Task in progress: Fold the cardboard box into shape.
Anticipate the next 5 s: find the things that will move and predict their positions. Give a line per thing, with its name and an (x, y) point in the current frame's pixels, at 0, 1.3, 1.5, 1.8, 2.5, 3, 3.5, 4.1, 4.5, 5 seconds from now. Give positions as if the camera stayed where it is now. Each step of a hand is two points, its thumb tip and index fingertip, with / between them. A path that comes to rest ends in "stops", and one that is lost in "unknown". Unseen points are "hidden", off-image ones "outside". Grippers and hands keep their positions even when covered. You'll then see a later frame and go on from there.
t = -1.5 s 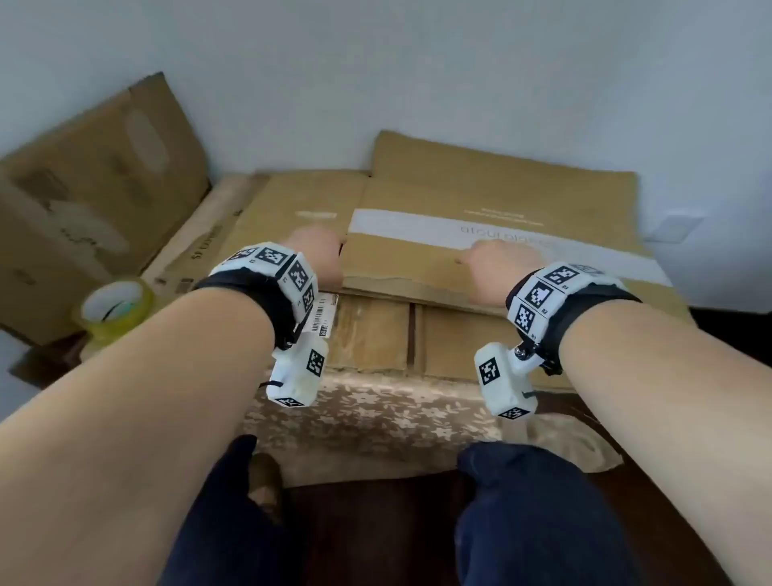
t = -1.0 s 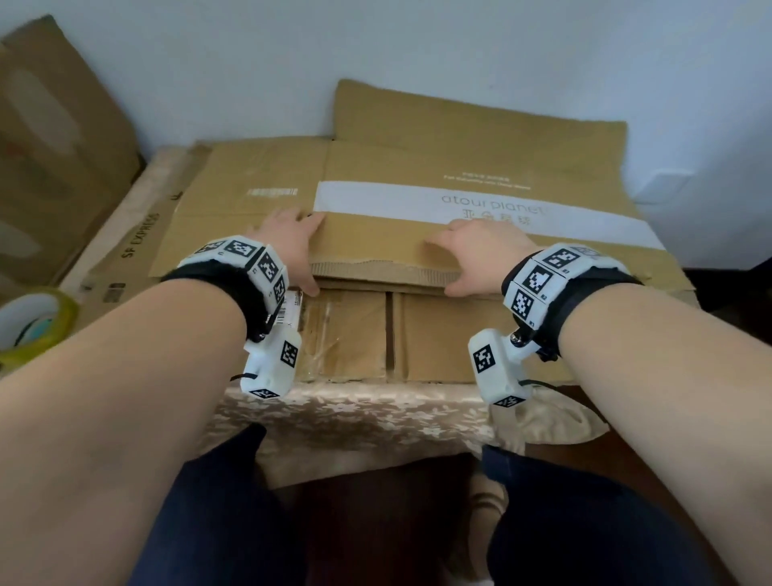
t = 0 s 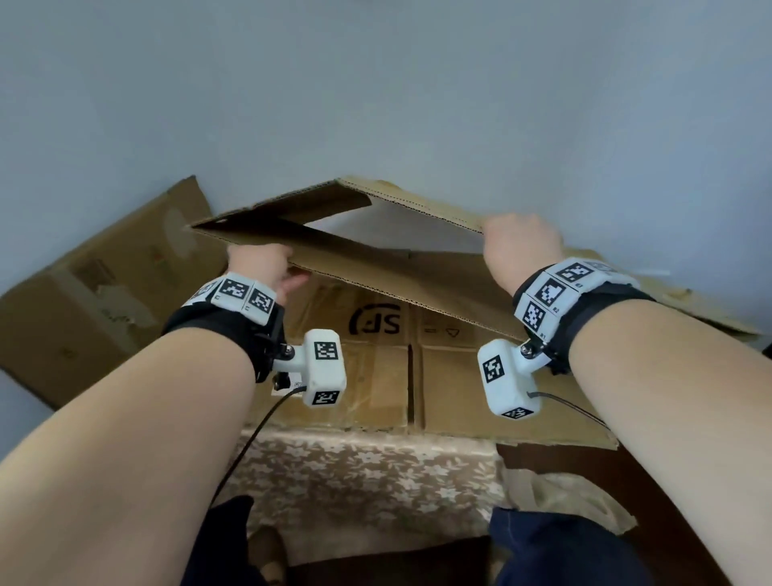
brown cardboard box with white stripe: (422, 254) (375, 226) (370, 222) (374, 233) (369, 228) (364, 214) (372, 216) (389, 256) (386, 288) (399, 304)
left hand: (302, 257)/(283, 251) (191, 10)/outside outside outside (251, 105)/outside (248, 150)/outside (304, 177)/(326, 86) (370, 373)/(365, 321) (368, 428)/(352, 382) (385, 447)/(354, 411)
right hand: (507, 232)/(492, 236) (495, 98)/(528, 95) (524, 31)/outside outside (540, 53)/outside (536, 53)/outside (512, 141)/(484, 106) (481, 303)/(462, 276) (496, 366)/(469, 329) (515, 356)/(483, 319)

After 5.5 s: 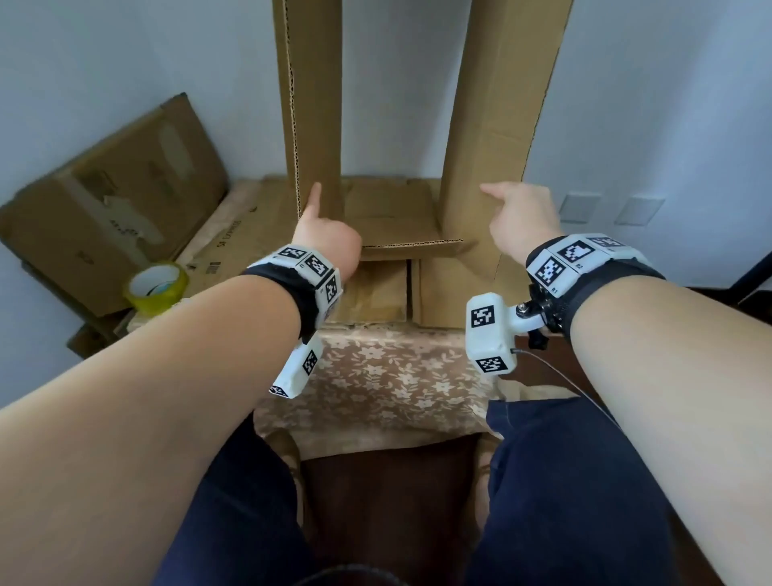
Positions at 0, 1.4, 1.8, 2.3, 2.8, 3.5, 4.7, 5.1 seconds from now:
brown cardboard box with white stripe: (404, 145) (376, 84) (368, 33) (381, 26) outside (392, 48) (418, 217) (418, 220)
left hand: (337, 256)/(337, 262) (435, 212)/(414, 180) (439, 54)/(408, 77) (426, 104)/(421, 58) outside outside (321, 139)/(340, 152) (334, 131)/(348, 65)
right hand: (513, 212)/(484, 181) (482, 148)/(459, 107) (444, 170)/(414, 146) (468, 174)/(443, 166) (487, 68)/(468, 17) outside (493, 151)/(484, 169) (485, 141)/(472, 65)

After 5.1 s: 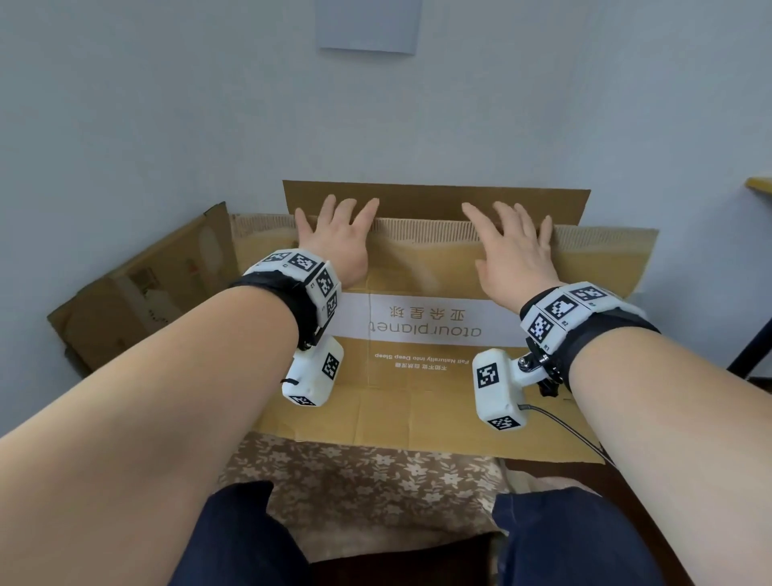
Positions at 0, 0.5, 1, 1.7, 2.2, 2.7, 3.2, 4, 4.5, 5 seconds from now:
left hand: (359, 248)/(371, 201) (421, 304)/(394, 261) (430, 314)/(393, 270) (406, 289)/(406, 286) (436, 294)/(413, 292) (438, 295)/(415, 273) (426, 200)/(408, 176) (468, 274)/(455, 264) (472, 295)/(455, 268) (477, 296)/(449, 267)
right hand: (483, 258)/(469, 204) (433, 320)/(452, 264) (448, 335)/(460, 279) (449, 284)/(465, 286) (453, 278)/(461, 273) (452, 272)/(457, 276) (466, 222)/(476, 183) (444, 259)/(454, 257) (445, 251)/(457, 265) (449, 247)/(460, 260)

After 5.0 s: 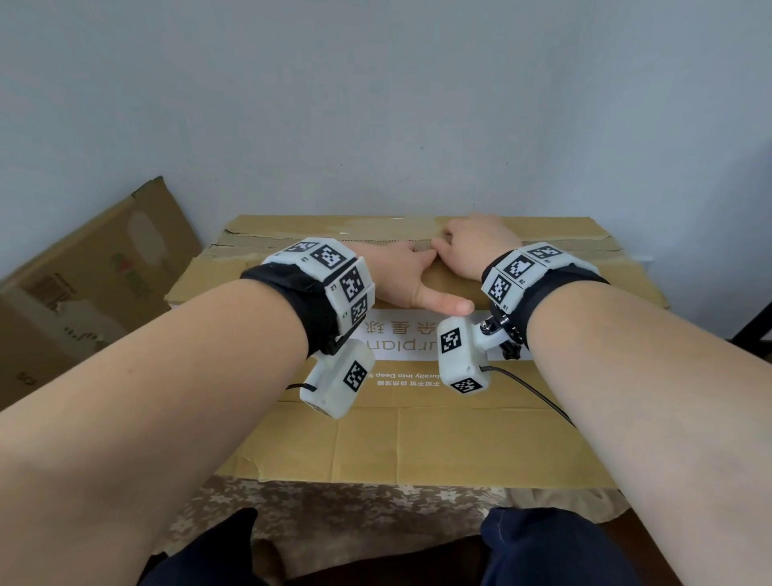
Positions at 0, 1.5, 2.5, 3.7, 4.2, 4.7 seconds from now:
brown cardboard box with white stripe: (410, 332) (413, 337) (412, 346) (398, 339) (381, 337) (380, 337)
yellow roll of packing tape: (93, 411) (93, 411) (93, 411) (93, 411) (103, 393) (107, 392)
left hand: (481, 312)/(441, 259) (453, 324)/(426, 260) (399, 342)/(396, 271) (131, 347)/(143, 347) (140, 425)/(119, 412) (117, 408)/(116, 410)
right hand: (439, 232)/(452, 246) (429, 233)/(423, 227) (429, 345)/(424, 263) (241, 278)/(267, 267) (244, 273)/(264, 263) (242, 275)/(261, 265)

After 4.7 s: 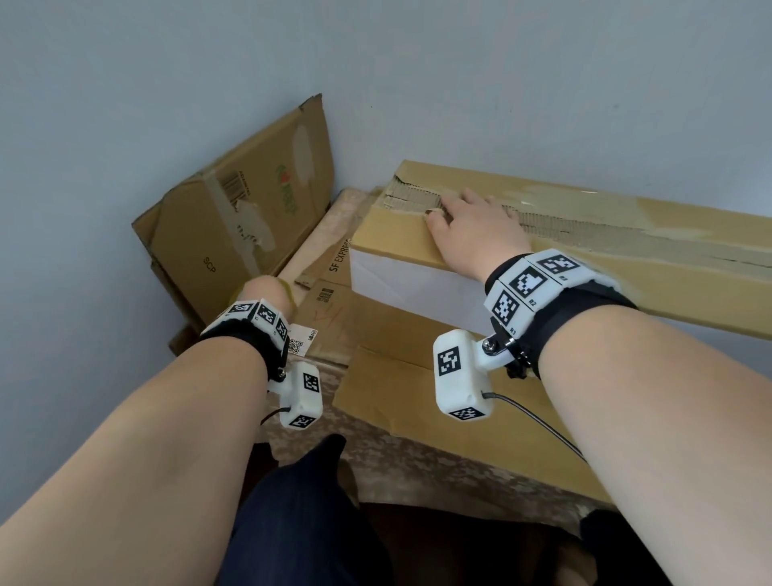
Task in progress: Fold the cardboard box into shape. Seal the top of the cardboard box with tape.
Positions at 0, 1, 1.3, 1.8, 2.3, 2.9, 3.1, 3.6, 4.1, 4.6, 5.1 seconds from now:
brown cardboard box with white stripe: (549, 308) (566, 322) stops
yellow roll of packing tape: (275, 294) (493, 156) (529, 190) (536, 199) (538, 209) (531, 212) (532, 213) (529, 214) (529, 214) (517, 219) (522, 216)
left hand: (272, 311)/(268, 312) (453, 155)/(474, 151) (479, 169)/(485, 180) (481, 176)/(491, 167) (477, 206)/(489, 185) (469, 211)/(475, 201) (478, 214)/(476, 203) (473, 211)/(474, 203) (473, 215)/(478, 205) (465, 208)/(468, 197) (463, 212)/(473, 198)
right hand: (436, 209)/(442, 203) (476, 204)/(479, 190) (537, 179)/(513, 194) (557, 163)/(500, 189) (550, 164)/(508, 188) (541, 169)/(506, 192) (540, 171)/(507, 191) (535, 173)/(509, 191) (534, 173)/(509, 190) (523, 181)/(498, 214) (524, 182)/(499, 205)

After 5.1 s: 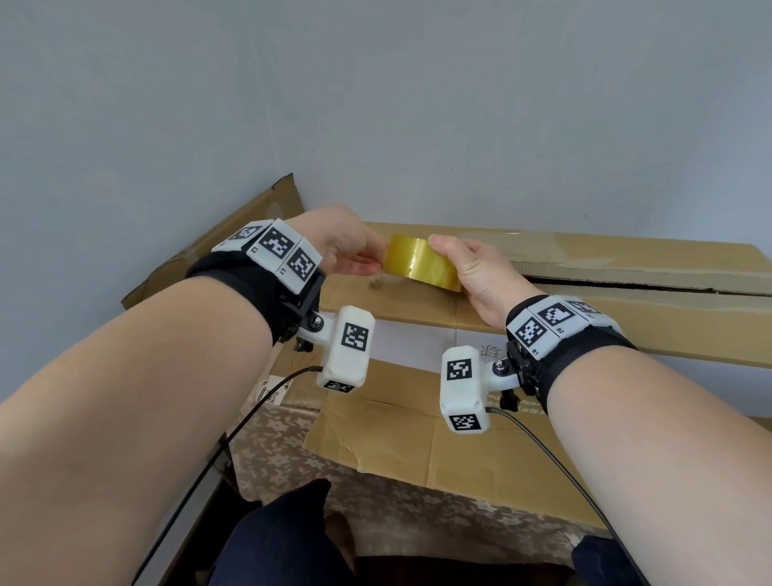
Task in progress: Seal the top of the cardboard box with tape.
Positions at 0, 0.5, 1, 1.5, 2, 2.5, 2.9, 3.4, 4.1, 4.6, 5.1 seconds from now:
brown cardboard box with white stripe: (513, 344) (513, 344) (513, 344) (513, 344) (513, 344) (513, 344) (513, 344) (525, 363) (525, 359) (527, 367) (527, 367)
yellow roll of packing tape: (422, 262) (413, 268) (414, 269) (416, 253) (399, 255) (400, 222) (400, 223) (415, 242) (425, 249) (406, 252) (390, 249)
left hand: (385, 263)/(388, 252) (359, 214)/(368, 207) (377, 263)/(379, 268) (383, 217)/(381, 229) (349, 236)/(353, 234) (367, 263)/(367, 226) (369, 297)/(369, 229) (382, 330)/(374, 246) (399, 316)/(384, 260) (346, 258)/(349, 257) (318, 277)/(319, 281)
right hand: (420, 236)/(425, 252) (396, 240)/(416, 266) (397, 244)/(420, 261) (405, 218)/(426, 239) (405, 294)/(418, 260) (411, 203)/(429, 213) (378, 252)/(410, 232) (415, 261)/(434, 246) (424, 262)/(444, 238) (427, 267)/(430, 244) (413, 257)/(411, 244)

